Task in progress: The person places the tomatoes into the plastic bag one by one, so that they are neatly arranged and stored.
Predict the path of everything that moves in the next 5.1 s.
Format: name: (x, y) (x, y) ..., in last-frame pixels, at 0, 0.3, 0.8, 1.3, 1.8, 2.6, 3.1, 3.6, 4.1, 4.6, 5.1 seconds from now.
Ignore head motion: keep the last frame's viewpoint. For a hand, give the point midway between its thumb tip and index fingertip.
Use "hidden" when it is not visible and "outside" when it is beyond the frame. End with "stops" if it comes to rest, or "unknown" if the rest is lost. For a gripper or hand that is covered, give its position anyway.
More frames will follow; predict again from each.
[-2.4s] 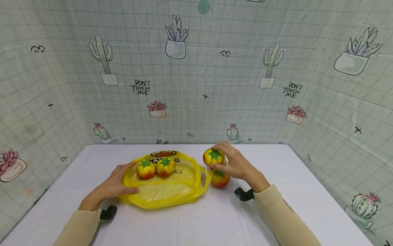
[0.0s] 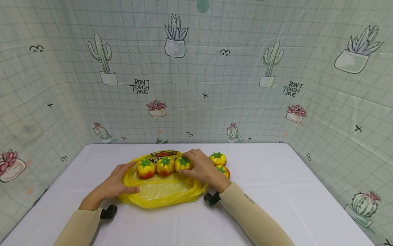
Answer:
right hand: (183, 163) (182, 163) (182, 164) (182, 164) (182, 164) (187, 168) (195, 170) (204, 170) (212, 167) (217, 170) (217, 174)

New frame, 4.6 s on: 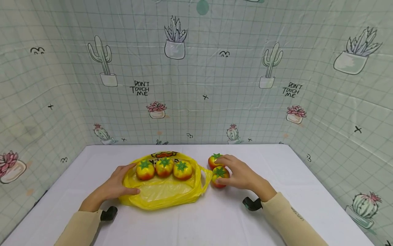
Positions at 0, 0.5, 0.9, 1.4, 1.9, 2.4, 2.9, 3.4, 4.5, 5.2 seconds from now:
yellow-red tomato with green top: (220, 178) (220, 177) (220, 178) (220, 178) (220, 177) (223, 173) (222, 172) (215, 173) (192, 172) (176, 177)
right hand: (217, 171) (217, 175) (218, 176) (218, 177) (218, 176) (221, 173) (221, 171) (215, 172) (191, 170) (175, 176)

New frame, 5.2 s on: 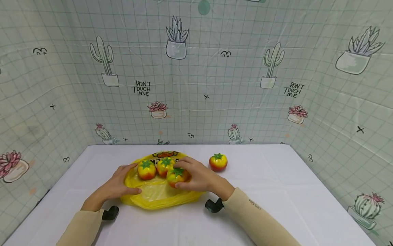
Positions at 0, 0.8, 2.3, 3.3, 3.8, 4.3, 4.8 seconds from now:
yellow-red tomato with green top: (177, 177) (163, 182) (157, 186) stops
right hand: (176, 176) (161, 180) (156, 183) (159, 179) (170, 173) (183, 165) (198, 156)

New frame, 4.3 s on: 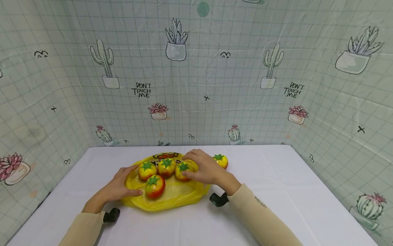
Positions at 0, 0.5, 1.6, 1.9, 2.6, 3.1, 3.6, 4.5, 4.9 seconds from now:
yellow-red tomato with green top: (219, 162) (219, 162) (219, 162) (219, 162) (219, 163) (218, 164) (218, 163) (214, 158) (210, 158)
right hand: (184, 166) (198, 157) (213, 156) (215, 157) (216, 159) (216, 161) (216, 160) (212, 156) (208, 156)

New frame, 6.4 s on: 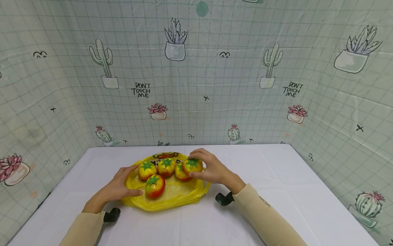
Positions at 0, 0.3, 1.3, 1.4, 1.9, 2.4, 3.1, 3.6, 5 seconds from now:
yellow-red tomato with green top: (192, 167) (188, 171) (176, 181) stops
right hand: (190, 166) (186, 170) (173, 181) (173, 182) (173, 184) (173, 184) (173, 184) (174, 184) (183, 176)

